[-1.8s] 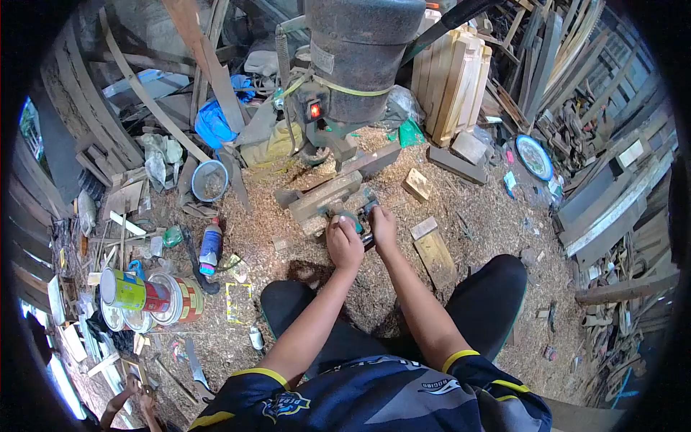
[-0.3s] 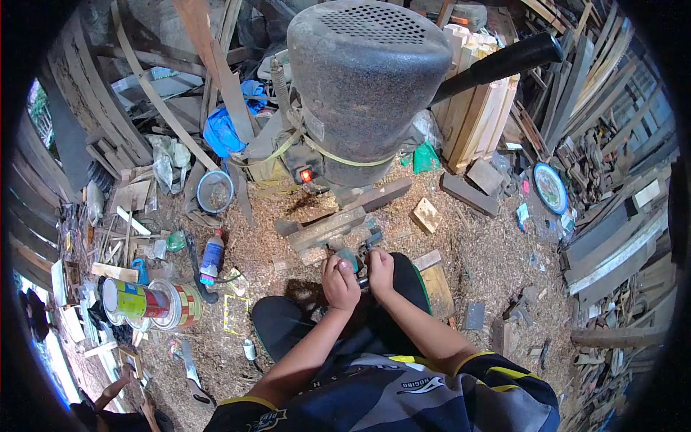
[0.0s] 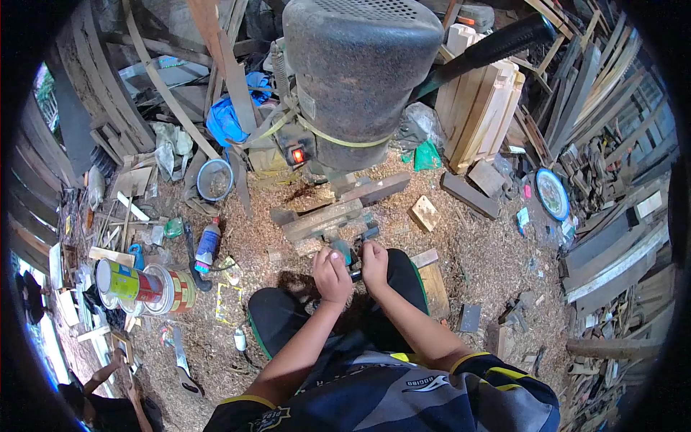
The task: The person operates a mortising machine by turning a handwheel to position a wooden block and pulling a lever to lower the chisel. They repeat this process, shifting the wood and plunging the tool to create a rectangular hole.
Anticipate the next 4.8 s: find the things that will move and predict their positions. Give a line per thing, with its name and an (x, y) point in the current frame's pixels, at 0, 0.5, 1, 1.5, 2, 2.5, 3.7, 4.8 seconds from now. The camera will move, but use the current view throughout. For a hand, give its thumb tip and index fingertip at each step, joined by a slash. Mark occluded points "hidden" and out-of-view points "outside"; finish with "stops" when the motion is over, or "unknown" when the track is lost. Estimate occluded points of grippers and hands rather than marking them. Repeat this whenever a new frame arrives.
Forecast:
long green lever with black grip: (480, 54) (480, 54) (480, 54) (480, 54) (480, 54) (480, 54) (480, 54) (424, 81)
left hand: (335, 253)/(340, 262) (325, 253)/(337, 262) (311, 274)/(317, 273) (306, 282)/(309, 282) (311, 284)/(314, 283) (314, 283)/(317, 283) (327, 262)/(331, 270) (338, 253)/(337, 261)
right hand: (366, 241)/(361, 254) (360, 244)/(356, 260) (362, 247)/(361, 263) (362, 247)/(360, 264) (361, 249)/(359, 265) (361, 246)/(359, 262) (361, 245)/(359, 262) outside/(524, 28)

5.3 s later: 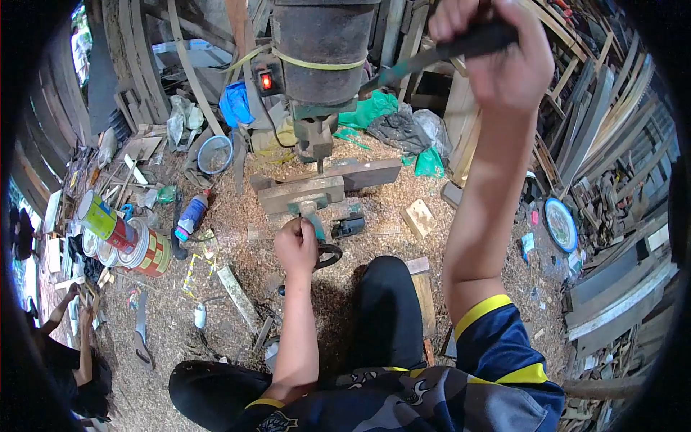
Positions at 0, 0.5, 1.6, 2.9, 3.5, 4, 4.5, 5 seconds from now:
long green lever with black grip: (434, 56) (431, 88) (406, 114) (407, 151) (435, 58) (395, 23) (384, 52) (384, 52)
left hand: (302, 219)/(304, 234) (302, 218)/(304, 233) (301, 218)/(302, 232) (302, 220)/(303, 233) (288, 224)/(293, 238) (284, 232)/(292, 246) (271, 258)/(281, 262) (263, 257)/(271, 262)
right hand: outside/(481, 15) (526, 60)/(501, 102) (524, 158)/(487, 182) (479, 242)/(454, 235) outside (444, 1)/outside (331, 239)/(326, 243) (334, 239)/(328, 245)

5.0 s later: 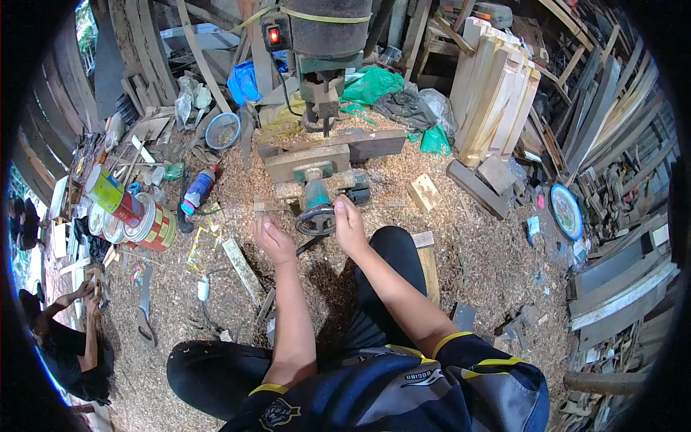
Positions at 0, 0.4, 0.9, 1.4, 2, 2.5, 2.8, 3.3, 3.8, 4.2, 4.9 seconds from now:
long green lever with black grip: (380, 22) (380, 22) (380, 22) (380, 22) (380, 22) outside outside (417, 9) (424, 48) (424, 30) (419, 68)
metal crank with black ball knob: (306, 246) (306, 247) (305, 247) (321, 237) hidden hidden hidden hidden hidden hidden hidden
left hand: (268, 221)/(276, 227) (269, 224)/(277, 229) (262, 210)/(273, 218) (317, 177)/(309, 197) (308, 178)/(306, 194) (299, 186)/(304, 195) (298, 182)/(303, 191) (301, 182)/(303, 200) (301, 182)/(304, 199) stops
right hand: (338, 201)/(332, 209) (337, 201)/(330, 206) (335, 202)/(332, 209) (387, 121)/(374, 132) outside unknown

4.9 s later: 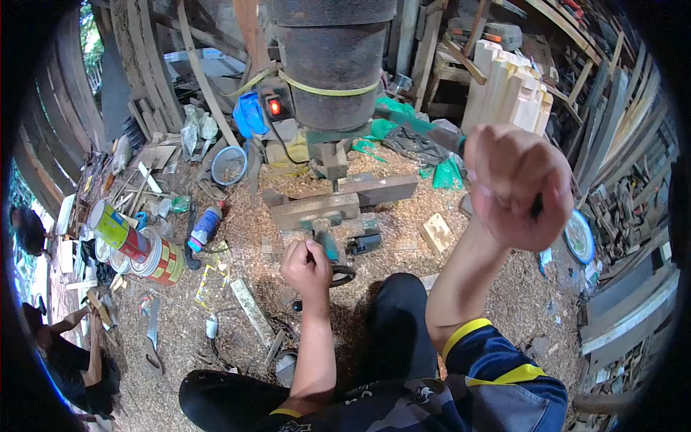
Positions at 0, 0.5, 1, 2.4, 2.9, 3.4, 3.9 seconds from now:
long green lever with black grip: (441, 136) (428, 167) (419, 186) (423, 166) (427, 44) (486, 34) (509, 43)
black metal handwheel: (336, 275) (338, 271) (339, 270) (336, 277) (334, 275) (321, 247) (325, 264)
left hand: (308, 242)/(312, 255) (310, 241)/(314, 250) (309, 240)/(311, 253) (313, 236)/(313, 250) (330, 235)/(321, 248) (345, 244)/(330, 254) (304, 223)/(314, 250)
right hand: (559, 177)/(518, 206) (519, 275)/(479, 264) (480, 297)/(458, 292) (526, 287)/(474, 276) (548, 11)/outside (537, 49)/outside (374, 222)/(358, 232)

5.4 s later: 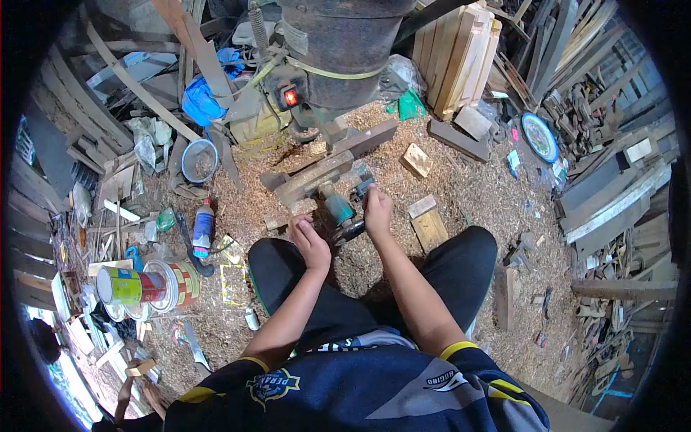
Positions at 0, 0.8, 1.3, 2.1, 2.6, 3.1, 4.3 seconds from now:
long green lever with black grip: (430, 14) (430, 14) (430, 14) (430, 14) (430, 14) (430, 14) (451, 97)
metal crank with black ball knob: hidden (332, 251) (330, 249) (330, 255) (353, 255) hidden hidden
left hand: (303, 219)/(311, 222) (323, 230)/(318, 231) (314, 235)/(311, 236) (316, 238)/(313, 240) (319, 213)/(330, 223) (333, 210)/(334, 224) (333, 209)/(334, 223)
right hand: (372, 183)/(367, 208) (363, 191)/(363, 210) (363, 191)/(362, 208) (363, 197)/(362, 213) (365, 192)/(362, 207) (443, 88)/(427, 91) (563, 114)/(522, 107)

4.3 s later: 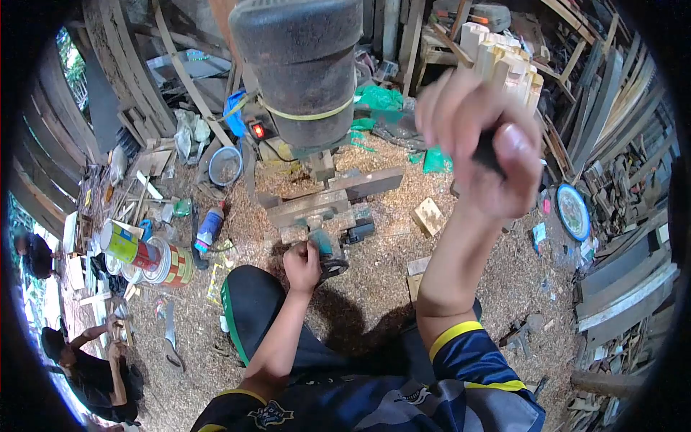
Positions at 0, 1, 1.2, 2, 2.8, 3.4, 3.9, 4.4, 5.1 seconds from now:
long green lever with black grip: (432, 143) (411, 129) (399, 155) (389, 181) (394, 189) (410, 50) (407, 9) stops
left hand: (310, 241)/(310, 255) (318, 243)/(315, 258) (315, 241)/(313, 255) (314, 240)/(312, 258) (305, 239)/(314, 257) (320, 250)/(319, 258) (317, 250)/(316, 257) (332, 260)/(325, 260) (311, 270)/(305, 269)
right hand: (515, 139)/(456, 137) (529, 141)/(484, 184) (500, 227)/(457, 241) (435, 297)/(429, 292) (458, 293)/(438, 282) (541, 26)/outside (458, 93)/(426, 59) (342, 253)/(340, 257) (338, 261)/(333, 260)

